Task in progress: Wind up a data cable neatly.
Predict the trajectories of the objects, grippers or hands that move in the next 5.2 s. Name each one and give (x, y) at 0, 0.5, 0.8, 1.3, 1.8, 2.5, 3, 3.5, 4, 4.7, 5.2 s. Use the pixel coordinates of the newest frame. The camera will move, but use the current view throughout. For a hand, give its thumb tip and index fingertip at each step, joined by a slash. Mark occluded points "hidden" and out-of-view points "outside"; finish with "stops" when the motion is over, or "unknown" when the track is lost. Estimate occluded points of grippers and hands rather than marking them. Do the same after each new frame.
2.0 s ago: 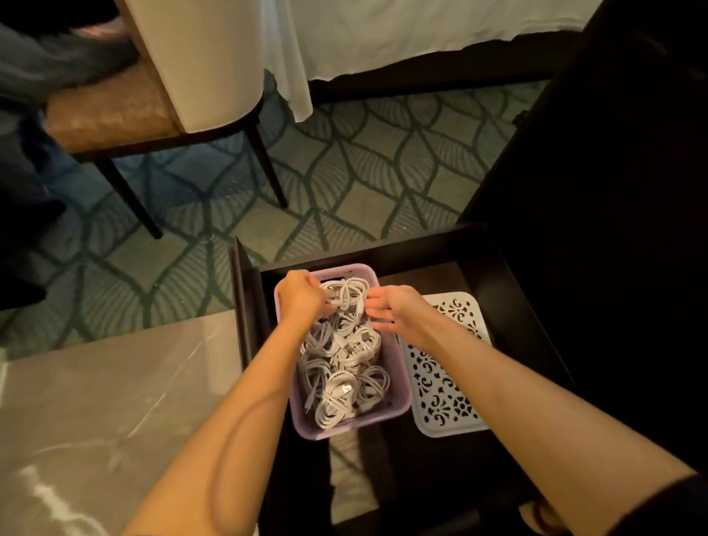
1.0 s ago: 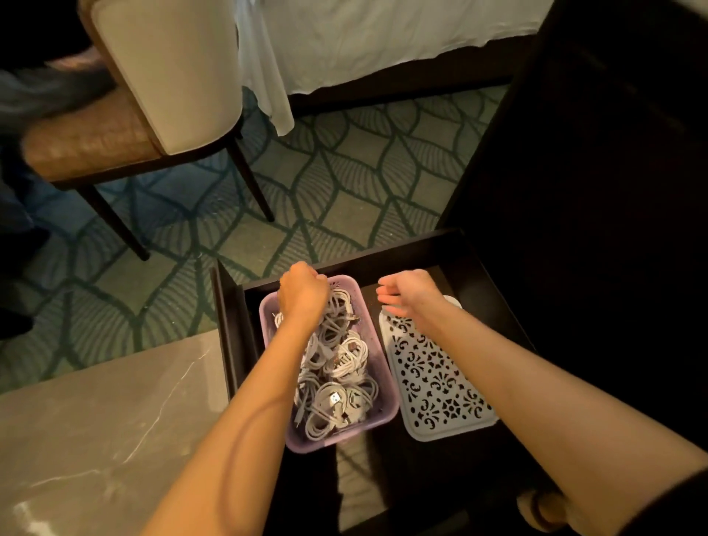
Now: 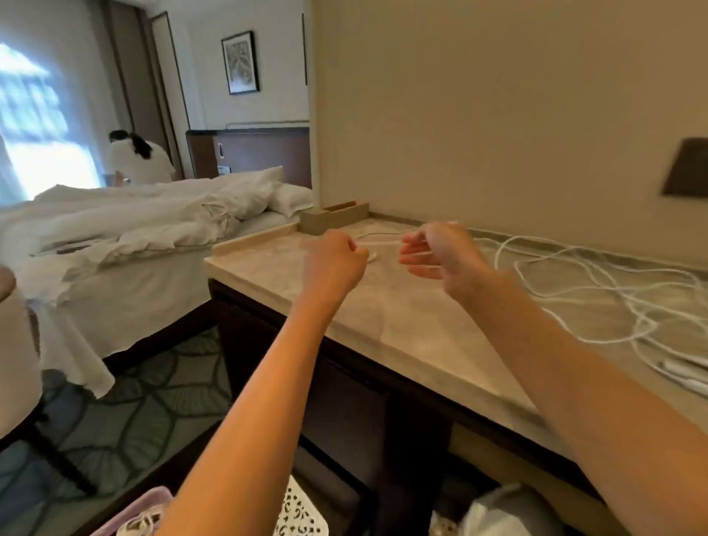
white USB data cable: (625, 304) (625, 304) (625, 304) outside (646, 286) outside outside outside outside outside outside
left hand: (359, 246)/(362, 259) (587, 281)/(584, 299) (656, 303)/(638, 315) (702, 256)/(683, 270) (703, 211)/outside outside (705, 176)/(698, 198) outside outside outside (689, 243)/outside
right hand: (412, 240)/(399, 240) (676, 289)/(661, 286) outside outside outside outside outside outside outside outside outside

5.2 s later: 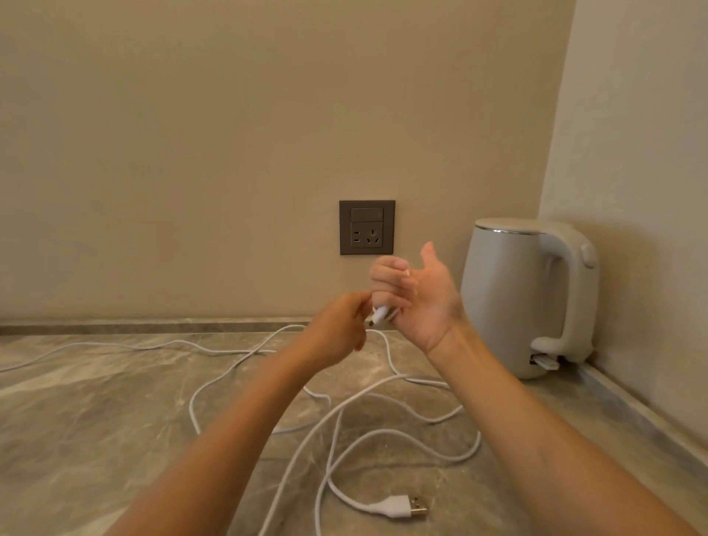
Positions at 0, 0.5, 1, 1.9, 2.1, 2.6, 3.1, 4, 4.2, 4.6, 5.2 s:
white USB data cable: (385, 312) (407, 295) (385, 316) (410, 300) (422, 294) (399, 310) (388, 307) (408, 313) (405, 312) (395, 314) (385, 335)
left hand: (355, 317)/(375, 321) (399, 339)/(386, 365) (375, 278)/(361, 295) (371, 355)/(378, 370) (396, 349)/(391, 366) (371, 300)/(364, 298) (352, 296)/(354, 303) (364, 351)/(372, 367) (370, 349)/(377, 367) (378, 336)/(374, 347) (357, 288)/(350, 301)
right hand: (422, 234)/(395, 265) (433, 237)/(390, 278) (387, 252)/(374, 331) (447, 243)/(419, 263) (455, 241)/(425, 263) (400, 249)/(383, 322) (389, 256)/(396, 319) (440, 270)/(420, 284) (430, 267)/(405, 285) (416, 257)/(375, 310) (383, 271)/(378, 349)

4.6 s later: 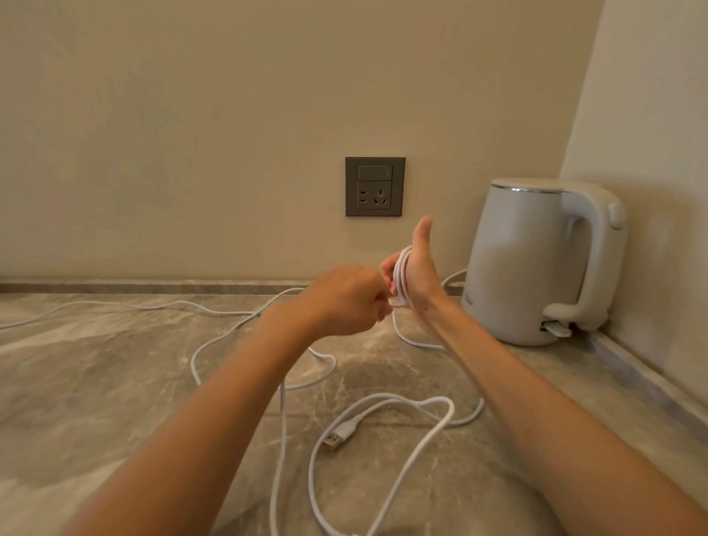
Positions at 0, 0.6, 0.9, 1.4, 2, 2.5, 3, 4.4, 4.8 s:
white USB data cable: (402, 276) (391, 298) (391, 286) (403, 273) (425, 270) (405, 281) (395, 277) (413, 274) (392, 283)
left hand: (383, 299)/(379, 311) (363, 249)/(355, 263) (368, 246)/(358, 265) (362, 304)/(377, 320) (397, 306)/(388, 330) (390, 263)/(365, 265) (375, 242)/(353, 249) (401, 295)/(392, 320) (385, 247)/(370, 273)
right hand: (426, 217)/(381, 272) (391, 231)/(382, 312) (392, 230)/(389, 299) (434, 200)/(412, 233) (451, 217)/(421, 245) (413, 221)/(386, 285) (393, 218)/(391, 293) (434, 209)/(392, 260) (395, 217)/(373, 292)

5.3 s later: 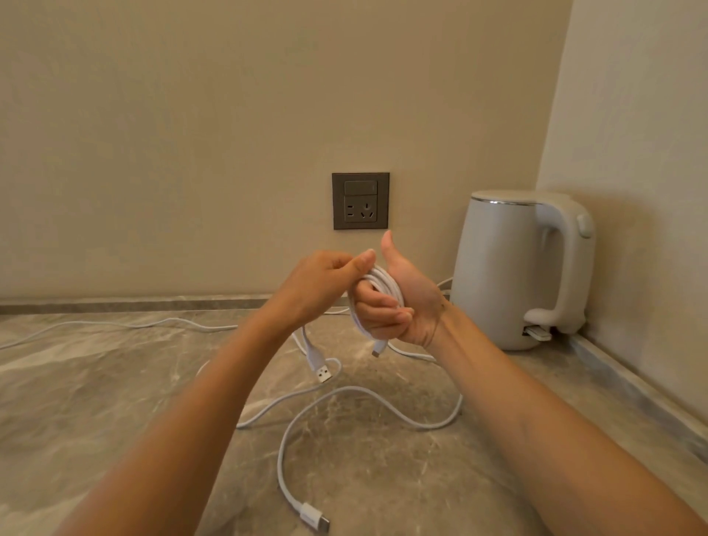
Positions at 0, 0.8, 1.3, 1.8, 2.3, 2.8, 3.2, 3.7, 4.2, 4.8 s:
white USB data cable: (382, 290) (355, 299) (391, 275) (367, 295) (372, 302) (350, 273) (344, 271) (373, 266) (377, 254) (363, 322)
left hand: (378, 248)/(357, 284) (350, 241)/(333, 281) (332, 290)/(332, 303) (360, 244)/(360, 283) (370, 260)/(365, 294) (325, 242)/(334, 258) (327, 237)/(332, 264) (365, 248)/(365, 271) (350, 298)/(354, 314) (340, 300)/(327, 317)
right hand: (376, 228)/(376, 302) (356, 233)/(371, 283) (421, 230)/(422, 271) (368, 226)/(381, 283) (393, 242)/(388, 285) (353, 248)/(339, 258) (358, 249)/(352, 262) (388, 249)/(377, 262) (396, 234)/(394, 239) (353, 290)/(367, 308)

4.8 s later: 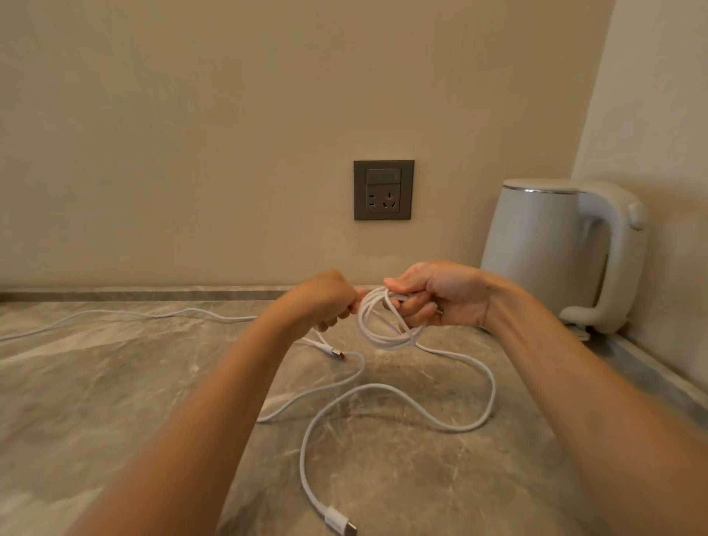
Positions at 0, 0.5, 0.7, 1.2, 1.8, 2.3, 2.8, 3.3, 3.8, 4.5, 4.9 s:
white USB data cable: (387, 317) (377, 335) (380, 326) (390, 268) (396, 250) (387, 253) (394, 259) (398, 258) (392, 294) (379, 281) (399, 251)
left hand: (362, 293)/(350, 311) (351, 279)/(354, 294) (360, 270)/(363, 290) (385, 252)/(397, 279) (385, 270)/(388, 291) (357, 260)/(365, 262) (363, 269)/(370, 287) (374, 272)/(376, 295) (367, 306)/(370, 321) (367, 233)/(370, 258) (386, 269)/(395, 289)
right hand: (377, 283)/(393, 302) (371, 310)/(387, 325) (375, 304)/(385, 323) (392, 256)/(392, 269) (416, 239)/(415, 246) (406, 244)/(410, 248) (413, 249)/(413, 252) (417, 248)/(417, 250) (397, 264)/(403, 279) (382, 261)/(379, 274) (414, 234)/(406, 237)

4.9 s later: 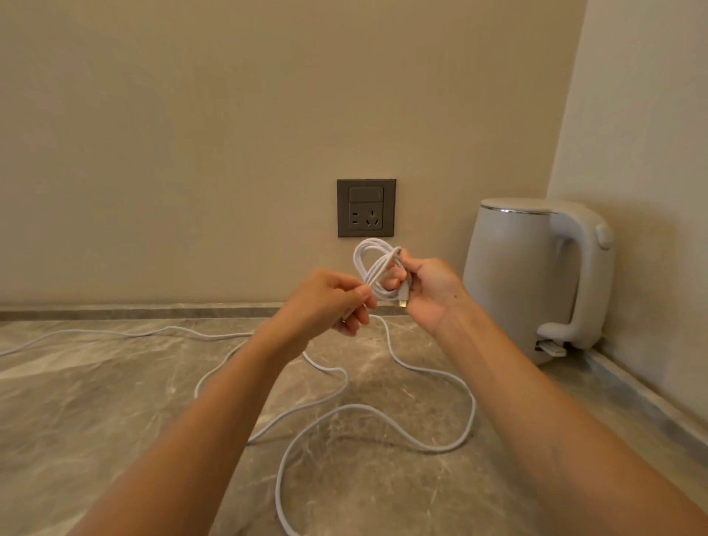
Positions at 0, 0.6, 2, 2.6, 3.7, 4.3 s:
white USB data cable: (379, 269) (372, 272) (383, 296) (376, 297) (380, 304) (378, 285)
left hand: (367, 287)/(376, 307) (360, 286)/(372, 270) (370, 287)/(379, 297) (367, 278)/(368, 285) (350, 313)/(362, 316) (379, 279)/(370, 308)
right hand: (395, 252)/(386, 255) (388, 246)/(386, 262) (373, 301)/(368, 300) (355, 287)/(362, 311) (363, 298)/(367, 321) (373, 284)/(370, 302)

